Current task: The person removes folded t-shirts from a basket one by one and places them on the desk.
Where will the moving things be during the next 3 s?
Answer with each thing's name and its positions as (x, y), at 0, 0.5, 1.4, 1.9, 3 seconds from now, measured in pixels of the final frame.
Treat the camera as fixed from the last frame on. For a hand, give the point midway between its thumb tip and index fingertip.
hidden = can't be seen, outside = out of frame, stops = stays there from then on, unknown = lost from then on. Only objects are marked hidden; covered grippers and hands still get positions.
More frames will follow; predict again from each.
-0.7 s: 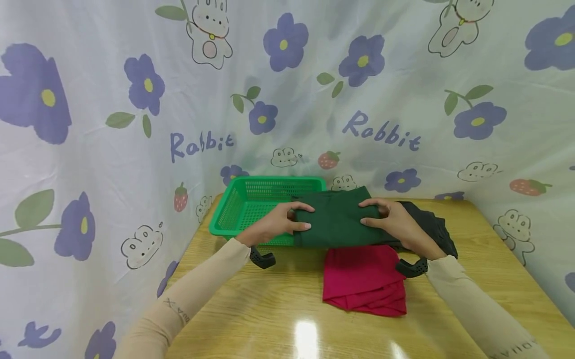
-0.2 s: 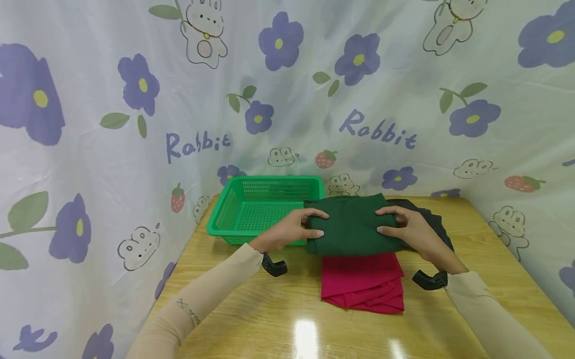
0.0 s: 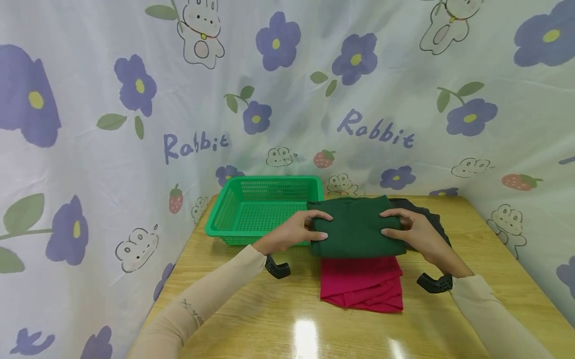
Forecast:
folded dark green t-shirt: (357, 227) (373, 237) (415, 254) (435, 262) (450, 279)
left hand: (320, 229) (338, 238) (382, 257) (403, 264) (419, 282)
right hand: (375, 225) (393, 234) (434, 251) (454, 258) (465, 273)

